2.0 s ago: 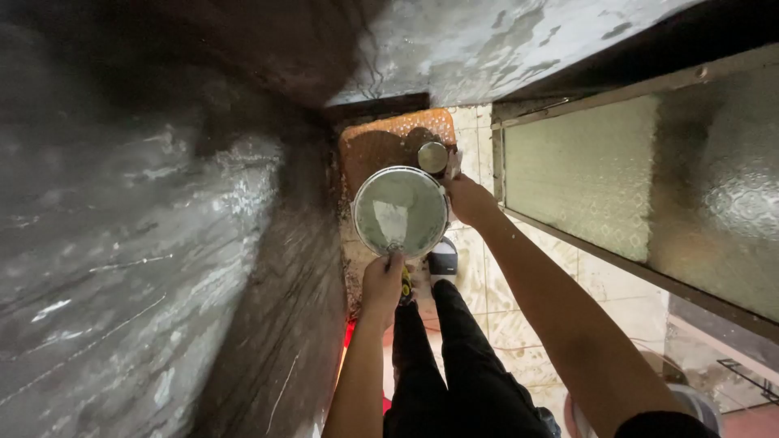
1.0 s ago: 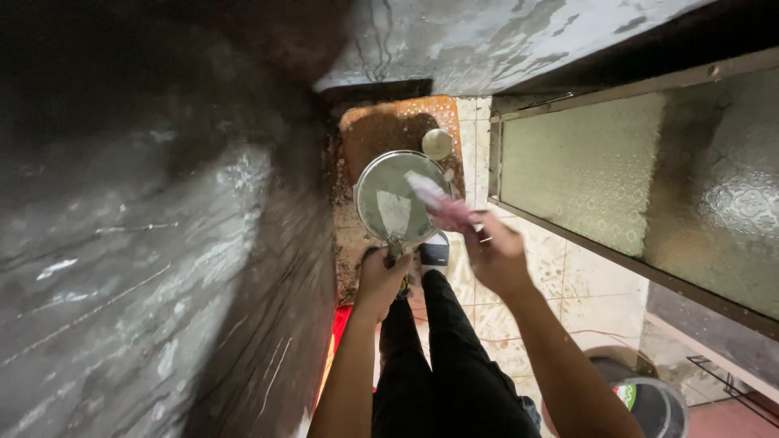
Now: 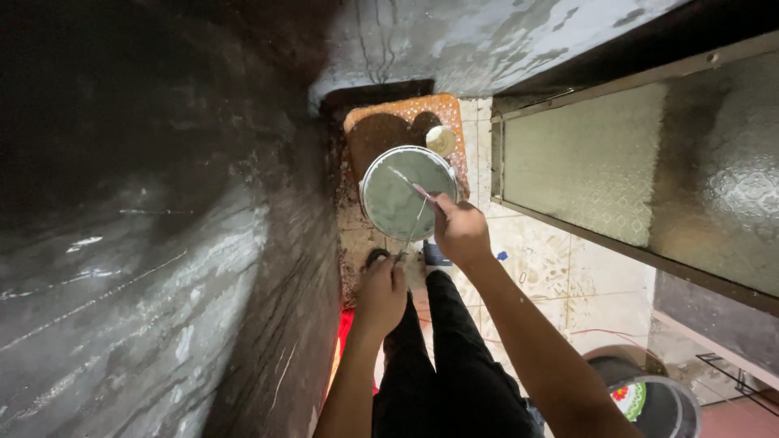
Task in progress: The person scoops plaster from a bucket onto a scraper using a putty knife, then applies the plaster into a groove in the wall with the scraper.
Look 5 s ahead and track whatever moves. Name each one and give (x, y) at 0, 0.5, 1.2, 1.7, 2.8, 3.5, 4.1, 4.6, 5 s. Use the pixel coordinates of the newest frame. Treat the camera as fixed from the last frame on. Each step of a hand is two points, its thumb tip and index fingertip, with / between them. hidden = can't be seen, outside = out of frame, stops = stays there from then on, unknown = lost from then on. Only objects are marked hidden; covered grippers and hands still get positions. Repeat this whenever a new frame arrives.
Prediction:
red plastic scraper: (414, 187) (420, 208) (391, 216) (387, 208) (382, 243) (405, 231) (390, 242) (388, 220) (394, 257)
yellow-handled putty knife: (400, 253) (394, 246) (384, 250) (382, 247) (381, 257) (386, 270) (366, 261) (379, 261) (366, 243)
left hand: (400, 264)/(402, 260) (401, 264)/(382, 253) (392, 267)/(379, 262) (388, 272)/(370, 259) (380, 269)/(366, 266) (391, 299)/(376, 287) (374, 277)/(356, 262) (381, 289)/(367, 277) (372, 274)/(356, 261)
right hand: (438, 205)/(432, 198) (453, 233)/(440, 214) (417, 235)/(400, 218) (417, 225)/(394, 208) (421, 259)/(401, 241) (423, 236)/(409, 228) (414, 249)/(404, 235) (416, 236)/(401, 223) (420, 276)/(413, 266)

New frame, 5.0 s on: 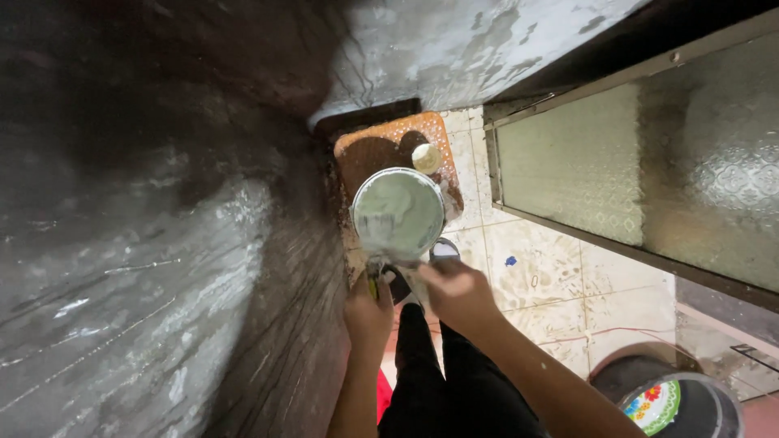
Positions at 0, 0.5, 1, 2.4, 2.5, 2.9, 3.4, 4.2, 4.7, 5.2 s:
red plastic scraper: (399, 259) (397, 215) (406, 248) (407, 221) (409, 217) (396, 278) (411, 219) (422, 217) (409, 208) (399, 213)
yellow-handled putty knife: (375, 249) (399, 265) (397, 261) (399, 277) (395, 273) (400, 262) (397, 288) (396, 290) (395, 291) (393, 297)
left hand: (383, 277)/(368, 267) (383, 281)/(404, 289) (385, 271)/(401, 277) (386, 300)/(408, 305) (390, 298)/(402, 307) (405, 303)/(388, 287) (401, 314)/(381, 303) (400, 321)/(383, 313) (398, 322)/(382, 318) (396, 329)/(381, 327)
right hand: (424, 275)/(417, 266) (432, 230)/(411, 218) (434, 265)/(419, 257) (433, 247)/(423, 258) (436, 247)/(431, 233) (419, 305)/(405, 274) (428, 242)/(425, 230) (429, 227)/(435, 222) (410, 226)/(418, 215) (413, 228)/(421, 206)

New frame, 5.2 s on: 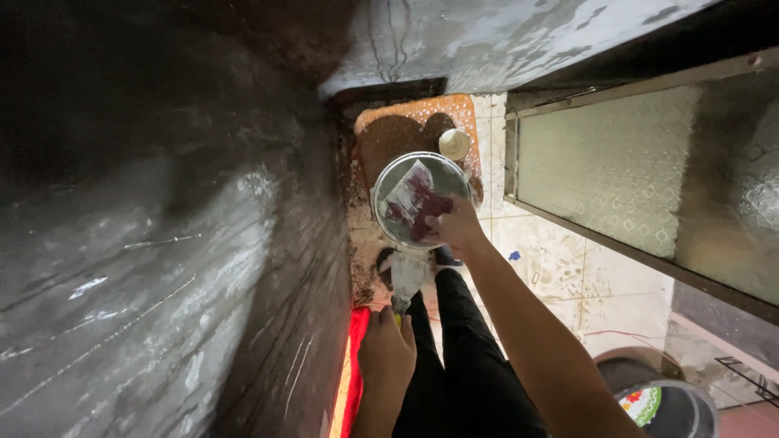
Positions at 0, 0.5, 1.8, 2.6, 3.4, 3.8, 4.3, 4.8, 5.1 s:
red plastic scraper: (416, 201) (452, 206) (450, 254) (445, 286) outside outside outside hidden hidden
yellow-handled putty knife: (404, 286) (397, 280) (394, 244) (374, 243) (395, 253) stops
left hand: (408, 317)/(391, 315) (407, 318)/(390, 303) (401, 302)/(396, 305) (373, 305)/(368, 301) outside/(344, 411) outside outside unknown
right hand: (430, 217)/(439, 197) (467, 228)/(463, 221) (469, 280)/(469, 269) (462, 320)/(459, 302) outside outside outside unknown

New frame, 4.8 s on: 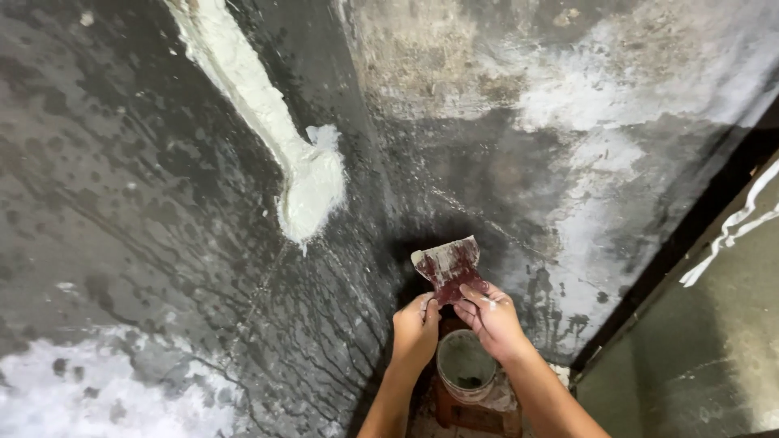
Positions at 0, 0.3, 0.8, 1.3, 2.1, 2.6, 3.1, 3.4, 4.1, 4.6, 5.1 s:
red plastic scraper: (449, 269) (418, 252) (381, 227) (370, 198) (382, 171) (368, 162) (342, 170) (333, 181) (313, 144) (315, 123) (231, 2)
left hand: (433, 300)/(439, 295) (389, 293)/(397, 289) (359, 301)/(362, 292) (354, 288)/(357, 280) (375, 278)/(373, 272) (369, 281)/(366, 275) (336, 279)/(329, 267) (324, 284)/(318, 269) (304, 251)/(287, 226) (318, 243)/(300, 216) (321, 267)/(311, 245)
right hand: (467, 285)/(465, 283) (435, 273)/(434, 267) (397, 249)/(394, 246) (389, 221)/(386, 218) (404, 189)/(399, 185) (387, 182)/(382, 178) (366, 193)/(364, 194) (357, 202)/(351, 202) (340, 165)/(332, 161) (335, 144)/(325, 141) (250, 61)/(250, 44)

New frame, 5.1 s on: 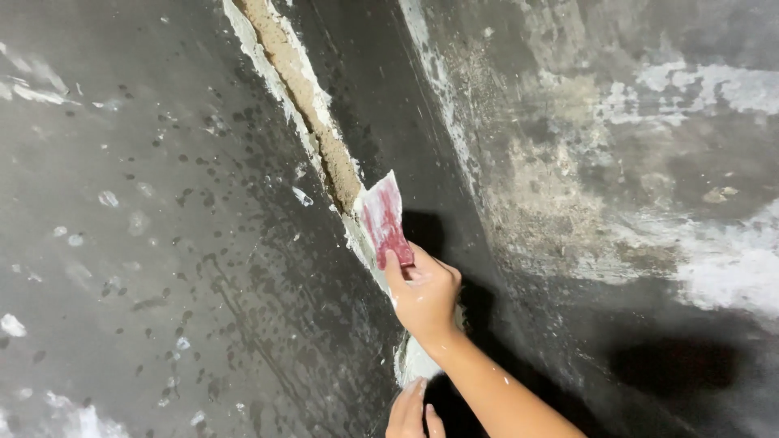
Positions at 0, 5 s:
red plastic scraper: (383, 219) (358, 241)
right hand: (389, 255)/(391, 242) (387, 284)/(376, 256)

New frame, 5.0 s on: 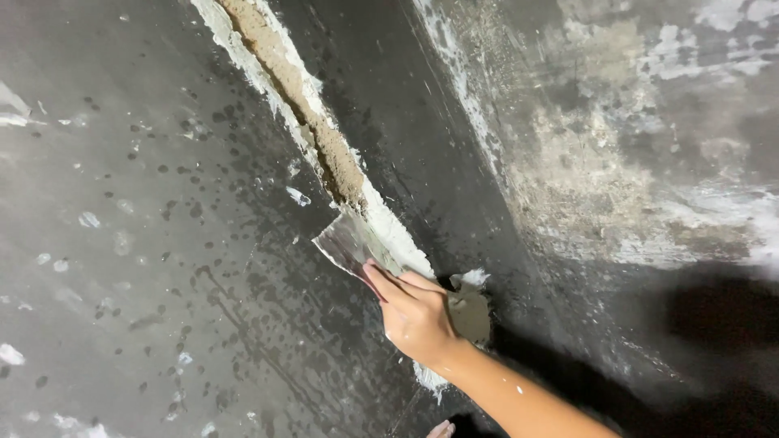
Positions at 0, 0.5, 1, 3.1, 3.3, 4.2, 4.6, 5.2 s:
red plastic scraper: (353, 247) (351, 240) (354, 235) (351, 257) (371, 267) (360, 249) (368, 265) (363, 236)
right hand: (388, 292)/(373, 264) (387, 285)/(371, 256) (397, 270)/(380, 245) (377, 295)/(373, 273) (399, 304)/(393, 284) (384, 287)/(381, 265) (394, 298)/(389, 276) (389, 275)/(385, 253)

